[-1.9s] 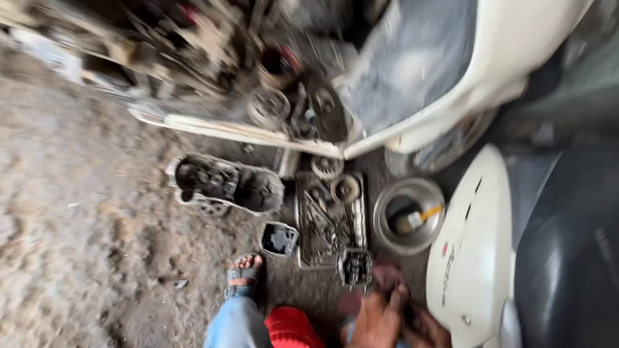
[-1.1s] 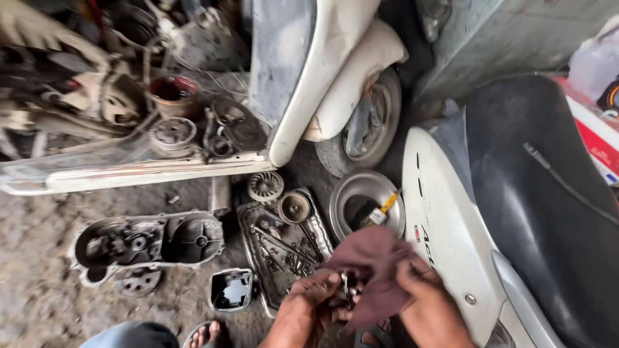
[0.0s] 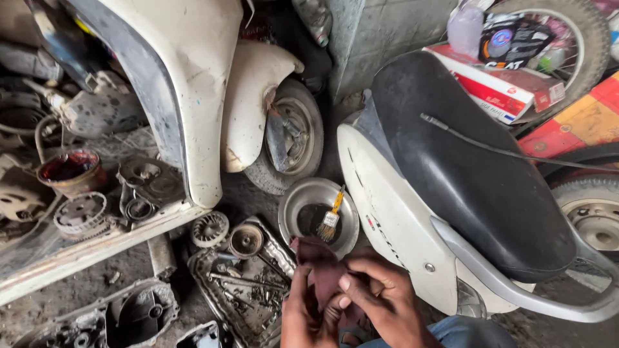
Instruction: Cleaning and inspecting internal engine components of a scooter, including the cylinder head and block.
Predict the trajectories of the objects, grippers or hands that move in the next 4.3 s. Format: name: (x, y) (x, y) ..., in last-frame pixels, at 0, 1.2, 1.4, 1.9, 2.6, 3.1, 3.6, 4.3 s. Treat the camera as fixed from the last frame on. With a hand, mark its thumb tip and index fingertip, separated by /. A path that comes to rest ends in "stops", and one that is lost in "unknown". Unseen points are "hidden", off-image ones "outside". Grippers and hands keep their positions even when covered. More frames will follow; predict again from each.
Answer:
maroon cloth rag: (324, 271) (329, 254) (331, 257) (335, 246) (341, 252) (335, 273) (355, 285) (360, 293)
small metal rocker arm: hidden hidden hidden (342, 268) hidden hidden (344, 279) (339, 296)
left hand: (345, 292)/(320, 256) (339, 292)/(324, 264) (340, 292)/(324, 256) (350, 284)/(344, 274) (327, 292)/(330, 264) (333, 292)/(336, 275) (326, 294)/(335, 271) (332, 298)/(341, 281)
right hand: (344, 283)/(342, 278) (344, 274)/(348, 261) (344, 270)/(348, 262) (359, 257)/(352, 268) (365, 270)/(358, 257) (350, 268)/(348, 260) (370, 259)/(352, 257) (370, 291)/(356, 276)

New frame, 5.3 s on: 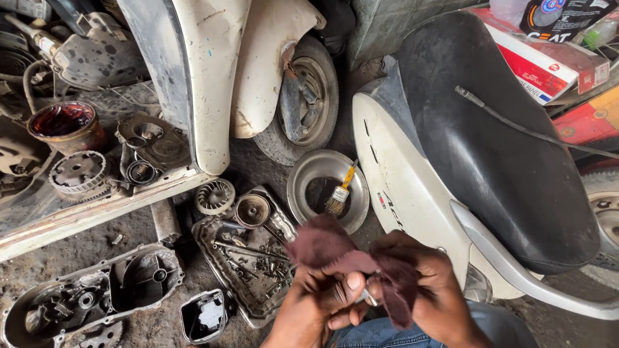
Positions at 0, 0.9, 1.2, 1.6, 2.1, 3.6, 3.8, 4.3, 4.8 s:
maroon cloth rag: (353, 261) (352, 253) (366, 246) (364, 250) (369, 248) (362, 247) (381, 242) (447, 283) (371, 227)
small metal rocker arm: (366, 296) hidden hidden hidden hidden (358, 261) (362, 253) (337, 244) (371, 248)
left hand: (355, 275)/(366, 283) (344, 257)/(348, 248) (355, 275)/(354, 257) (350, 267)/(352, 252) (349, 258)/(359, 250) (361, 265)/(362, 250) (351, 255)/(357, 245) (326, 231)/(340, 239) (371, 260)/(371, 243)
right hand: (380, 281)/(373, 263) (365, 273)/(360, 252) (369, 263)/(372, 244) (364, 266)/(368, 235) (388, 252)/(375, 232) (381, 247)/(379, 230) (413, 230)/(405, 224) (433, 258)/(436, 238) (376, 263)/(373, 250)

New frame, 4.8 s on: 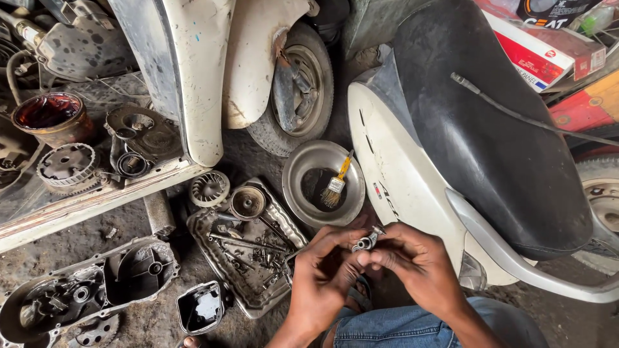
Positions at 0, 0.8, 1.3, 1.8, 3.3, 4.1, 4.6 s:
small metal rocker arm: (367, 242) (357, 252) (350, 240) (354, 246) (324, 272) hidden hidden
short steel rocker shaft: hidden hidden hidden (367, 255) (384, 242) (392, 241) (397, 241)
left hand: (367, 254)/(367, 236) (362, 263)/(361, 237) (356, 252)/(357, 237) (346, 239)/(357, 231) (328, 267)/(331, 263) (371, 247)/(370, 259) (317, 229)/(320, 231)
right hand: (373, 256)/(369, 244) (371, 264)/(364, 238) (367, 249)/(363, 238) (367, 242)/(364, 236) (391, 245)/(383, 228) (373, 243)/(369, 244) (407, 219)/(408, 251)

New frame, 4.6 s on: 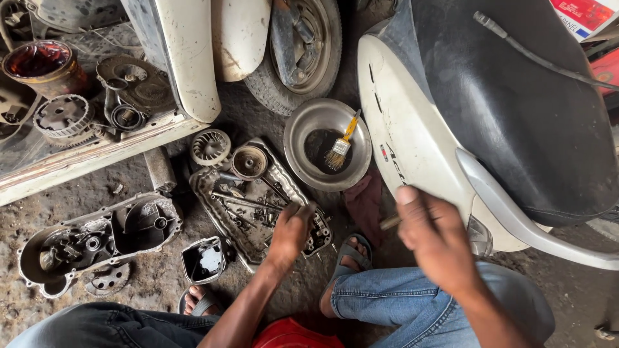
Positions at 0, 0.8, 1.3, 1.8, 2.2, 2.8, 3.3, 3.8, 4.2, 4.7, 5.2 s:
short steel rocker shaft: (391, 222) (462, 219) (454, 222) (428, 223) (408, 222) (370, 224) (356, 226) (350, 217) (334, 236) (325, 239) (324, 239)
left hand: (312, 206)/(315, 209) (330, 262)/(323, 257) (324, 246)/(318, 247) (322, 236)/(308, 243) (303, 253)/(309, 250) (332, 243)/(314, 243) (321, 227)/(329, 218) (305, 220)/(320, 216) (286, 236)/(291, 237) (301, 237)/(305, 236) (305, 238)/(305, 236)
right hand: (403, 199)/(403, 234) (488, 190)/(477, 228) (474, 195)/(476, 236) (443, 197)/(436, 226) (417, 198)/(415, 223) (377, 205)/(386, 230) (360, 235)/(362, 222) (342, 224)/(345, 212) (328, 235)/(338, 230) (325, 242)/(328, 236) (326, 241)/(327, 237)

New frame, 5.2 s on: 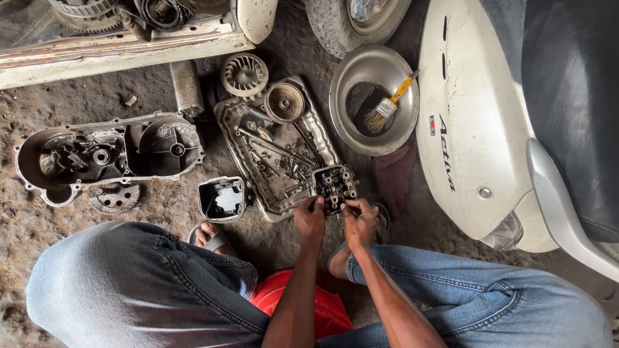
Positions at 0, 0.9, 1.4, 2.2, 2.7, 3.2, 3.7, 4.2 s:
left hand: (322, 199)/(321, 197) (324, 197)/(323, 198) (324, 197)/(323, 198) (325, 196)/(321, 198) (325, 194)/(322, 197) (336, 198)/(323, 197) stops

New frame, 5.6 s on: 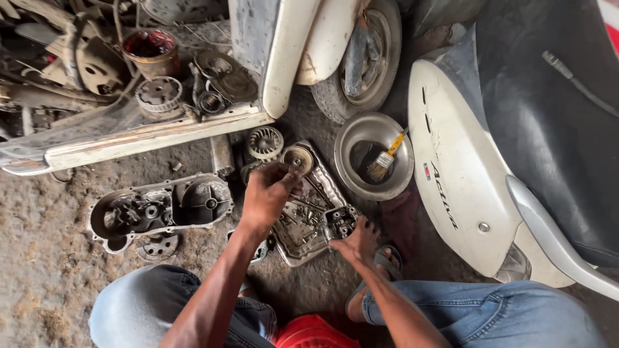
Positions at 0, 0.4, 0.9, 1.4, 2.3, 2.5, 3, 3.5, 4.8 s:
metal cylinder head: (340, 224) (341, 226) (257, 229) (160, 204) (216, 223) (218, 224) (211, 223) (228, 221) (222, 245)
slim steel bolt: hidden hidden hidden (326, 216) (336, 204) (331, 171) (158, 239) (169, 241) (200, 231)
left hand: (297, 175)/(301, 176) (299, 182)/(283, 172) (193, 223)/(240, 207) (115, 223)/(181, 199) (123, 235)/(191, 200) (118, 234)/(195, 195) (128, 231)/(197, 197) (145, 232)/(223, 200) (141, 242)/(223, 190)
right hand: (327, 240)/(364, 212) (358, 257)/(347, 187) (296, 244)/(199, 141) (323, 215)/(323, 213) (338, 206)/(338, 202) (338, 184)/(332, 170) (172, 250)/(169, 232) (177, 241)/(174, 225) (263, 247)/(206, 232)

